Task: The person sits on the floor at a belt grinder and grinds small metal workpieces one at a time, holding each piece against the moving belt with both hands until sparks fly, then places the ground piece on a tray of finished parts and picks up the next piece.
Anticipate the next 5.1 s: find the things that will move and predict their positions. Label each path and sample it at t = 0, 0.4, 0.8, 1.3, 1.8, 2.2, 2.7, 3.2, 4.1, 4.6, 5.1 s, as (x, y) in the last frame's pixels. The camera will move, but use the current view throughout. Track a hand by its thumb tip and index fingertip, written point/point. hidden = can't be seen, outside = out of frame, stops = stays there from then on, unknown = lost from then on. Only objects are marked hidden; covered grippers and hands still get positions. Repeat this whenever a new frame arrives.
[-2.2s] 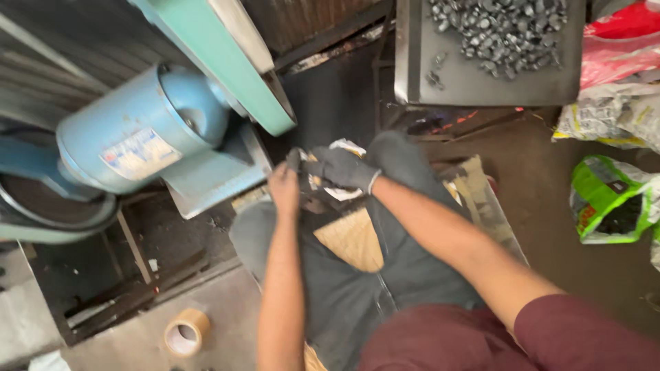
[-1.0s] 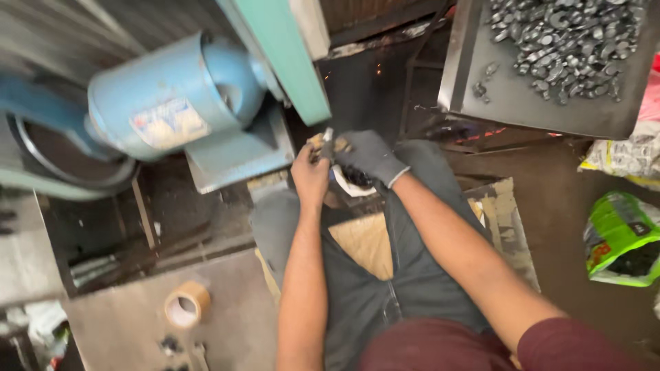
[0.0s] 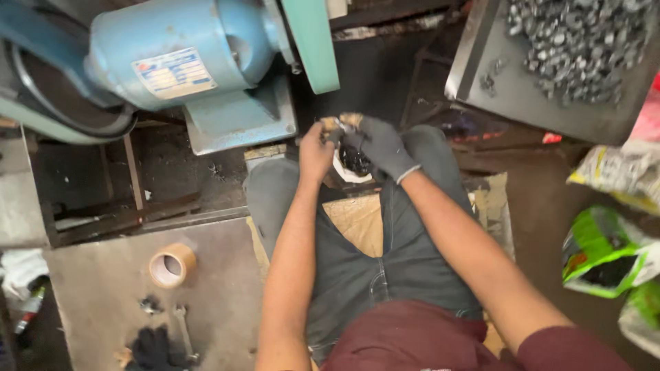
small metal workpiece: (343, 126) (336, 112) (327, 108) (340, 108) (347, 104) hidden hidden hidden hidden hidden hidden
small metal workpiece: (498, 65) (498, 65) (498, 65) (498, 65) (498, 65) (429, 94) (339, 132) (332, 108) (344, 133) (343, 113) (339, 123)
left hand: (333, 135)/(327, 125) (319, 130)/(319, 119) (320, 126)/(319, 118) (327, 122)/(333, 112) (323, 128)/(332, 122) (354, 157)/(357, 138) (336, 140)/(323, 119) (320, 132)/(325, 118) (335, 142)/(340, 146) (329, 132)/(329, 123) (328, 134)/(326, 124)
right hand: (344, 137)/(349, 128) (339, 123)/(342, 122) (336, 121)/(340, 121) (351, 102)/(348, 98) (366, 91)/(368, 80) (493, 48)/(510, 31) (347, 146)/(345, 123) (331, 118)/(336, 119) (346, 142)/(341, 126) (351, 109)/(345, 107) (348, 128)/(346, 112)

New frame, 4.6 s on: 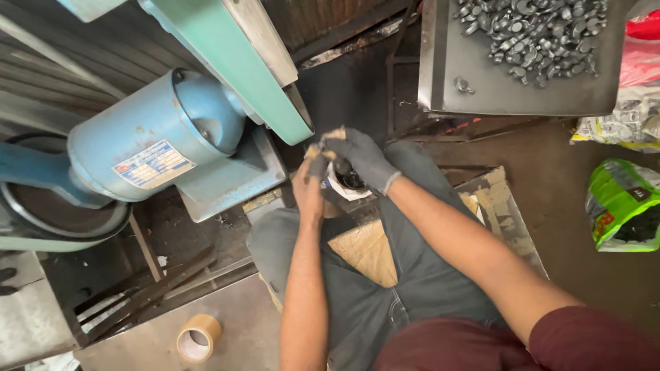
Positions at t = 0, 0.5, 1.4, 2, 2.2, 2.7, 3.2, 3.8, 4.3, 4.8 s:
small metal workpiece: (324, 147) (322, 157) (310, 144) (317, 135) (318, 134) hidden hidden hidden hidden hidden
small metal workpiece: (463, 86) (463, 86) (463, 86) (463, 86) (463, 86) (464, 81) (350, 164) (311, 144) (322, 155) (317, 135)
left hand: (317, 167)/(315, 156) (316, 168)/(312, 159) (306, 166)/(301, 159) (305, 157)/(316, 141) (302, 162)/(316, 144) (339, 177)/(336, 164) (328, 176)/(325, 158) (304, 167)/(304, 152) (318, 173)/(308, 160) (302, 160)/(312, 144)
right hand: (330, 143)/(325, 140) (333, 161)/(326, 146) (320, 156)/(319, 151) (325, 129)/(323, 127) (319, 119)/(316, 118) (457, 86)/(464, 76) (342, 184)/(340, 163) (315, 155)/(319, 158) (329, 171)/(328, 154) (327, 133)/(322, 134)

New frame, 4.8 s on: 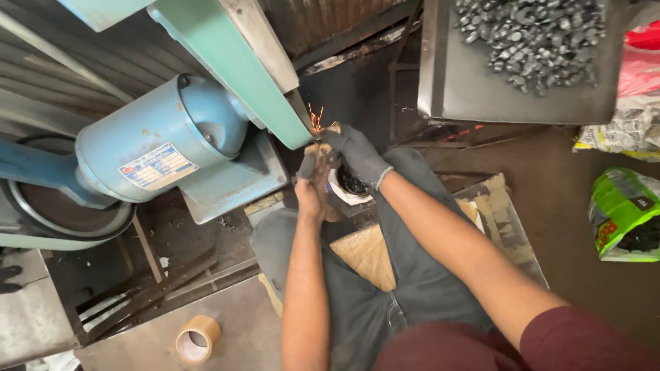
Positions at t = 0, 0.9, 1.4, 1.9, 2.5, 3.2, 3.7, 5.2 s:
small metal workpiece: (319, 140) (327, 165) (310, 153) (319, 153) (319, 138) hidden hidden hidden
small metal workpiece: hidden hidden hidden hidden hidden hidden (394, 134) (316, 152)
left hand: (304, 164)/(314, 149) (315, 176)/(312, 167) (307, 166)/(302, 163) (308, 172)/(307, 159) (301, 178)/(319, 149) (362, 200)/(363, 179) (353, 177)/(350, 160) (311, 169)/(315, 156)
right hand: (329, 138)/(323, 139) (329, 178)/(327, 166) (314, 158)/(315, 152) (322, 158)/(319, 144) (320, 123)/(318, 124) (496, 86)/(508, 72) (399, 132)/(405, 117) (315, 162)/(324, 167)

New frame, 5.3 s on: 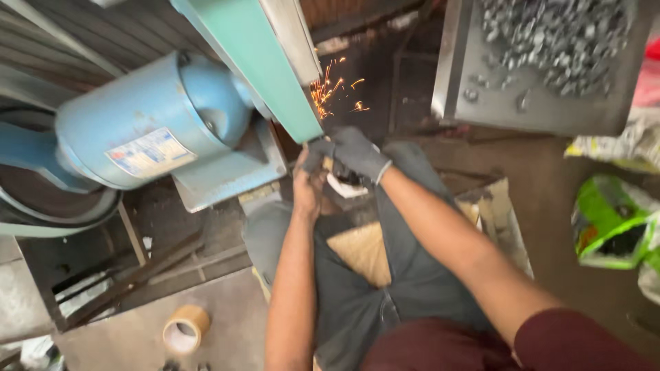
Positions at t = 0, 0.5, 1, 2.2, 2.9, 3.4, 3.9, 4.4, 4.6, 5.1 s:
small metal workpiece: (321, 141) (320, 142) (334, 154) (329, 153) (327, 147) (327, 132) hidden hidden hidden hidden
small metal workpiece: (470, 95) (470, 95) (470, 95) (470, 95) (470, 95) (470, 95) (474, 92) (372, 177) (356, 167) (319, 144)
left hand: (313, 159)/(315, 141) (319, 164)/(321, 151) (323, 170)/(320, 161) (316, 167)/(313, 154) (315, 159)/(314, 149) (307, 153)/(320, 137) (341, 178)/(341, 159) (335, 176)/(331, 157) (336, 179)/(326, 161) (308, 160)/(316, 151)
right hand: (316, 140)/(322, 144) (327, 151)/(325, 149) (340, 163)/(337, 143) (333, 167)/(336, 160) (331, 156)/(329, 137) (329, 113)/(328, 115) (464, 94)/(470, 84) (348, 197)/(345, 170) (344, 190)/(338, 175) (319, 158)/(320, 156)

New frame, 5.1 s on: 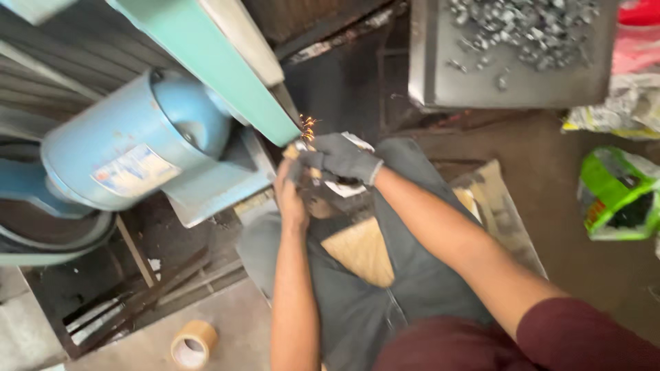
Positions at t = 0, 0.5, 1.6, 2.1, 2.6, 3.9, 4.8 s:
small metal workpiece: (302, 146) (315, 156) (315, 160) (297, 142) (310, 148) hidden hidden
small metal workpiece: (456, 66) (456, 66) (456, 66) (456, 66) (456, 66) hidden (306, 139)
left hand: (296, 164)/(304, 154) (309, 173)/(302, 165) (309, 170)/(306, 156) (298, 158)/(295, 146) (302, 160)/(303, 142) (341, 137)/(330, 117) (299, 159)/(301, 141)
right hand: (306, 160)/(308, 159) (321, 166)/(318, 145) (323, 170)/(329, 165) (306, 150)/(305, 144) (318, 139)/(320, 133) (346, 143)/(340, 122) (305, 139)/(306, 143)

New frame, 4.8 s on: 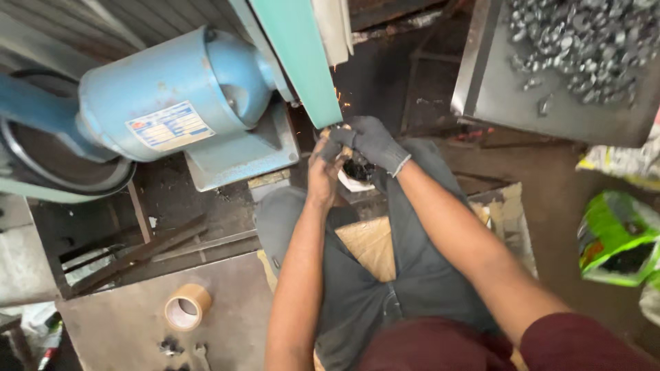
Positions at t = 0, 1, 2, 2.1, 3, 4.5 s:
small metal workpiece: (336, 129) (345, 121) (329, 130) (329, 131) (346, 119) hidden
left hand: (325, 147)/(330, 129) (322, 141)/(335, 123) (319, 147)/(315, 138) (323, 142)/(321, 132) (324, 146)/(337, 127) (361, 170)/(357, 147)
right hand: (336, 129)/(336, 133) (347, 109)/(344, 112) (334, 140)/(334, 131) (337, 137)/(341, 140) (346, 103)/(344, 107) (368, 184)/(370, 156)

